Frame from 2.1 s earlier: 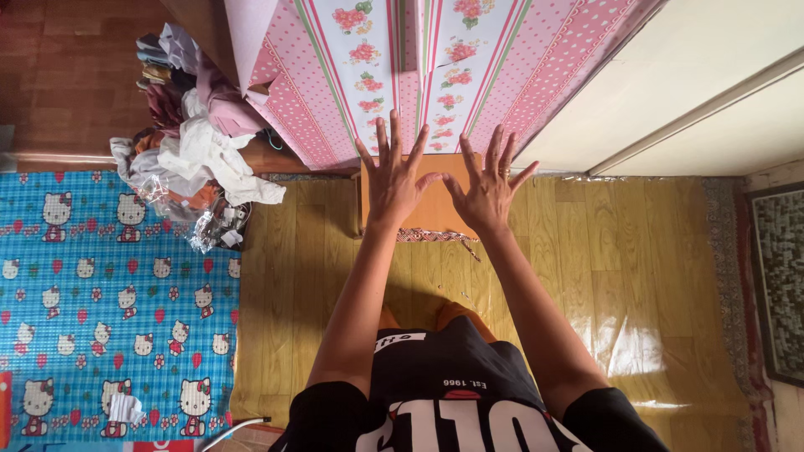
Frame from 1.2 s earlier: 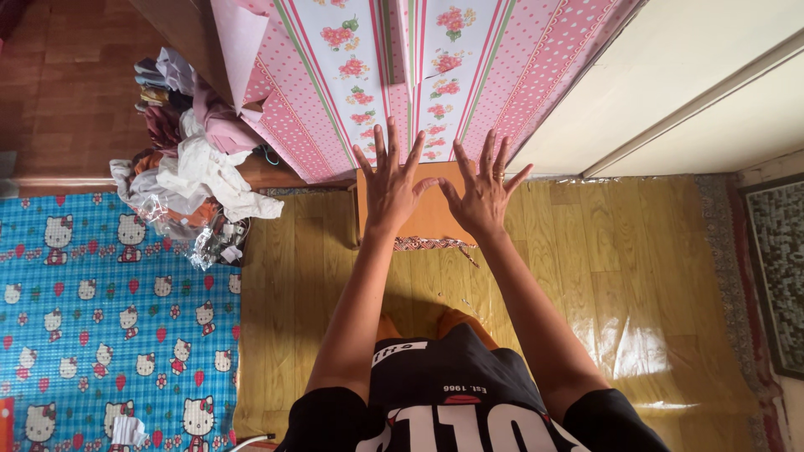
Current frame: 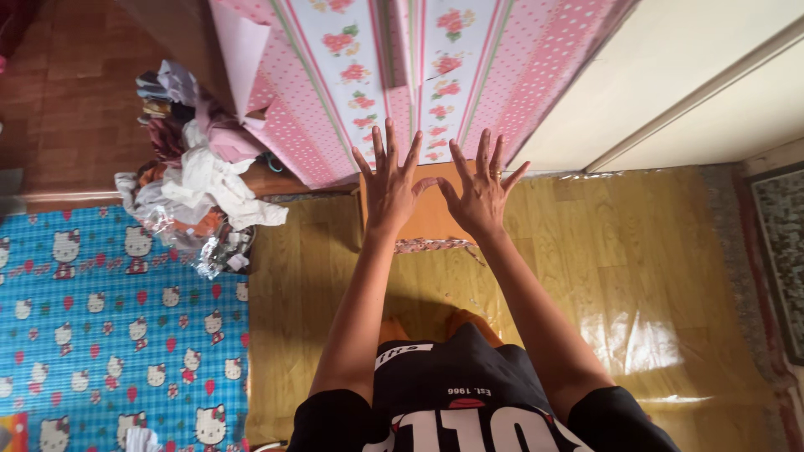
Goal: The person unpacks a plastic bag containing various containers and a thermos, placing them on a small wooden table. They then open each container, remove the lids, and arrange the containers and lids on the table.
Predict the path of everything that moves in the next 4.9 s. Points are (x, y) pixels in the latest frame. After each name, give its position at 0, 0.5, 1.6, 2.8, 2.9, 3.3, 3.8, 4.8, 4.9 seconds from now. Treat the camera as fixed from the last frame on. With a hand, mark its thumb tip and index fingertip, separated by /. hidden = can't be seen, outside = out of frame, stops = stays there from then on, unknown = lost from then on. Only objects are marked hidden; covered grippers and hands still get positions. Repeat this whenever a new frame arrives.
pink plastic basket: hidden hidden (527, 31) (513, 45) (525, 33) (553, 61) (549, 182) (435, 191) (429, 199)
plastic bag with orange handles: hidden hidden outside (498, 3) outside (544, 5) (540, 178) (431, 185) (422, 194)
left hand: (438, 179)/(419, 130) (478, 96)/(467, 44) (523, 46)/(500, 34) (442, 47)/(407, 7) (444, 24)/outside (460, 61)/(426, 8) (442, 207)/(430, 196) (378, 254)/(373, 233) (376, 255)/(373, 238)
right hand: (437, 180)/(452, 142) (476, 92)/(507, 50) (529, 46)/(561, 21) (651, 26)/outside (645, 10)/outside (676, 77)/(666, 61) (657, 232)/(645, 212) (482, 237)/(490, 214) (474, 247)/(479, 226)

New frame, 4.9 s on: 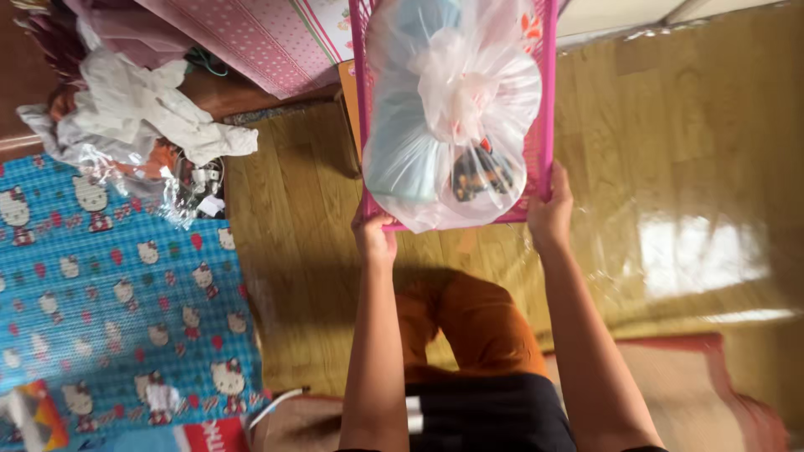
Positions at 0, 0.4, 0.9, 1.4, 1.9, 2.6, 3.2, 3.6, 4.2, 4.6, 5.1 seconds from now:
pink plastic basket: (459, 113) (447, 117) (448, 129) (439, 184) stops
plastic bag with orange handles: (452, 113) (437, 115) (442, 107) (426, 151) (425, 171) (429, 162) (432, 154) (433, 155) (442, 138) (444, 150) (436, 166)
left hand: (388, 216)/(381, 187) (379, 178)/(374, 157) (395, 141)/(371, 127) (431, 148)/(414, 121) (428, 155)/(426, 139) (432, 132)/(423, 124) (419, 149)/(423, 134) (428, 126)/(417, 102) (353, 126)/(342, 113) (413, 129)/(420, 116) (422, 175)/(406, 121)
right hand: (534, 195)/(544, 161) (479, 188)/(489, 169) (434, 177)/(448, 162) (437, 138)/(449, 107) (444, 154)/(440, 134) (437, 138)/(440, 126) (445, 126)/(447, 118) (468, 115)/(471, 102) (561, 88)/(563, 83) (471, 127)/(486, 97) (442, 157)/(448, 145)

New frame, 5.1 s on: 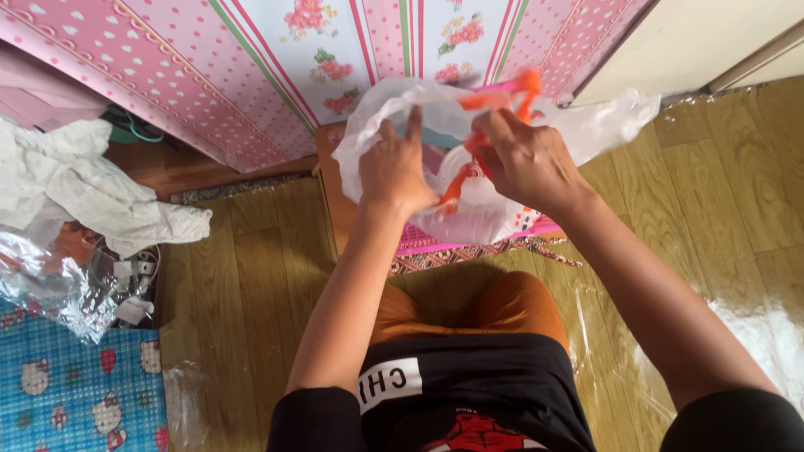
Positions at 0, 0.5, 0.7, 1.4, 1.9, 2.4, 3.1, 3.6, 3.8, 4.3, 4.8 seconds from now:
pink plastic basket: (467, 226) (467, 226) (467, 226) (467, 226) (467, 226) (467, 226) (524, 199) (649, 229) (644, 232) (664, 239) (645, 219)
plastic bag with orange handles: (465, 157) (463, 166) (462, 175) (461, 160) (443, 136) (443, 136) (543, 130) (701, 185) (678, 188) (710, 208) (699, 177)
tall clear plastic jar: hidden hidden hidden (394, 156) (394, 156) (394, 156) (394, 156) (394, 156) (394, 156) (394, 156) (735, 128)
clear lid with black and gold label: hidden hidden hidden (398, 154) (398, 154) (398, 154) (398, 154) (398, 154) (398, 154) (398, 154) (773, 134)
left hand: (436, 195)/(408, 108) (387, 232)/(371, 189) (398, 244)/(378, 190) (366, 138)/(362, 119) (409, 243)/(398, 217) (408, 222)/(376, 185) (429, 176)/(430, 176) (595, 185)/(584, 160) (593, 195)/(576, 168) (620, 210)/(596, 184) (649, 207)/(642, 134)
right hand: (472, 150)/(481, 128) (541, 224)/(549, 196) (554, 231)/(554, 180) (567, 97)/(545, 99) (538, 168)/(539, 150) (571, 167)/(602, 146) (650, 178)/(664, 164) (776, 243)/(774, 238) (755, 248)/(754, 241) outside (671, 171)/(759, 119)

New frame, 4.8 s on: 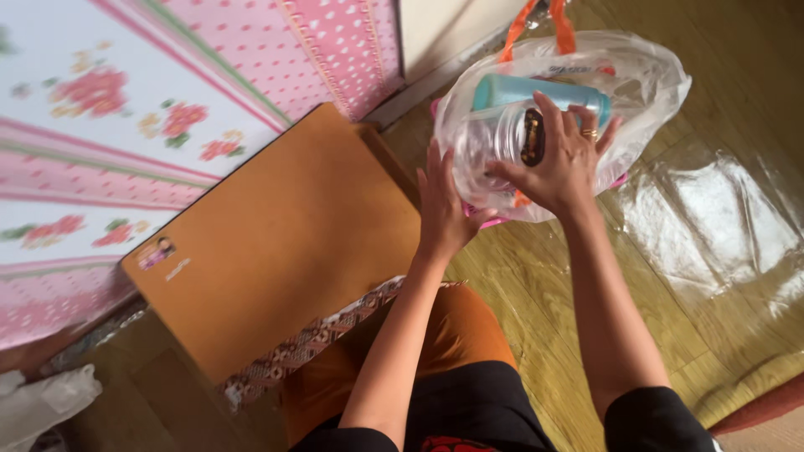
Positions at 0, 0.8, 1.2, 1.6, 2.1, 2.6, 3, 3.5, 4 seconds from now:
tall clear plastic jar: (500, 138) (164, 295) (164, 273) (156, 252) stops
clear lid with black and gold label: (531, 136) (248, 231) (240, 230) (226, 215) stops
clear plastic jar with white label: hidden hidden hidden hidden hidden (581, 173) (599, 177) (398, 187) (205, 305)
round lid with small red logo: hidden hidden hidden hidden hidden (584, 172) (604, 173) (401, 174) (218, 253)
left hand: (492, 206)/(448, 148) (209, 307)/(140, 303) (198, 281)/(130, 290) (191, 289)/(119, 320) (483, 202)/(477, 190) (567, 200)/(563, 154) (601, 203)/(585, 153) (427, 209)/(368, 165) (239, 312)/(164, 309)
right hand: (488, 174)/(538, 97) (242, 258)/(235, 193) (234, 262)/(238, 209) (236, 261)/(237, 203) (521, 144)/(531, 132) (559, 186)/(628, 158) (569, 192)/(636, 152) (408, 211)/(407, 180) (238, 250)/(237, 250)

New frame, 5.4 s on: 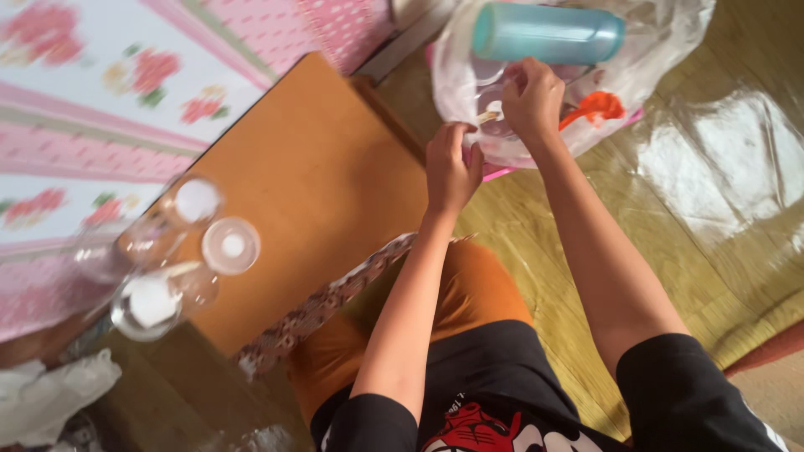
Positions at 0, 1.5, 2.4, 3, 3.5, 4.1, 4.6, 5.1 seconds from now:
clear lid with black and gold label: (196, 201) (196, 201) (196, 201) (235, 235) (272, 276) stops
clear plastic jar with white label: (161, 299) (161, 299) (161, 299) (161, 299) (161, 299) (167, 249) (187, 182) (187, 182)
round lid with small red logo: (231, 245) (231, 245) (231, 245) (231, 245) (278, 338) (298, 322) stops
tall clear plastic container: (498, 113) (263, 308) (226, 337) (226, 333) (226, 333) (224, 202) (210, 239) (141, 238)
clear lid with white sticker tab: (495, 112) (240, 319) (202, 207) (225, 236) (262, 291) stops
left hand: (476, 146)/(472, 128) (288, 349)/(205, 322) (230, 359)/(170, 365) (237, 349)/(170, 364) (247, 349)/(166, 368) (201, 266)/(150, 280) (193, 249)/(191, 228) (212, 269)/(188, 260)
right hand: (512, 81)/(511, 73) (212, 369)/(177, 320) (195, 239)/(200, 186) (246, 267)/(253, 255) (255, 382)/(209, 348) (219, 253)/(227, 227) (211, 287)/(209, 255) (156, 281)/(136, 240)

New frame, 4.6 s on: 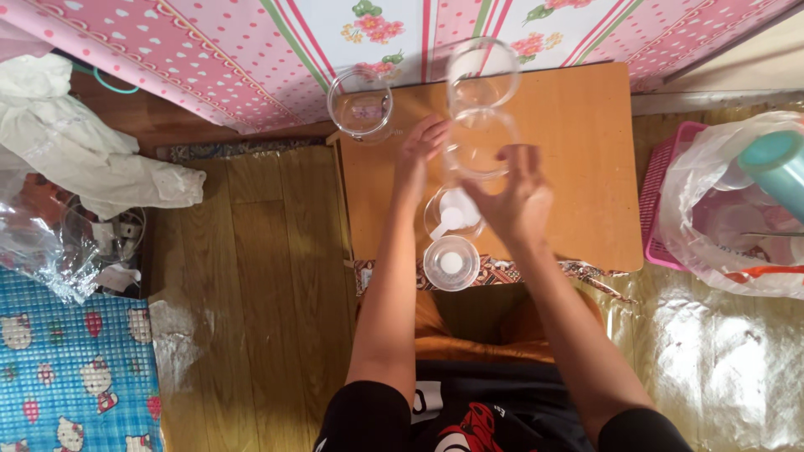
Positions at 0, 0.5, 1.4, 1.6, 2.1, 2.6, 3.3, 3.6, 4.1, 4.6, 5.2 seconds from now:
plastic bag with orange handles: (736, 203) (736, 203) (736, 203) (736, 203) outside (671, 247) stops
tall clear plastic container: (481, 143) (416, 98) (423, 98) stops
short clear plastic tub: hidden hidden hidden outside (791, 246) outside (404, 215) (366, 193) (366, 176) stops
frosted round plastic lid: hidden hidden hidden outside (794, 245) outside (489, 229) (437, 207) (434, 235) (426, 226) (385, 235)
left hand: (429, 138)/(435, 119) (415, 164)/(403, 141) (500, 161)/(464, 142) (689, 213)/(694, 206) (719, 276)/(728, 252) (767, 289)/(793, 226) (435, 230)/(371, 187) (401, 211)/(344, 173) (399, 197)/(327, 180) (425, 229)/(406, 205) (395, 239)/(362, 220)
right hand: (463, 183)/(500, 157) (406, 142)/(441, 99) (528, 137)/(585, 103) (692, 183)/(711, 172) (719, 240)/outside (765, 243)/outside (496, 211)/(512, 159) (445, 206)/(475, 175) (426, 253)/(476, 204) (450, 216)/(464, 194) (402, 222)/(422, 208)

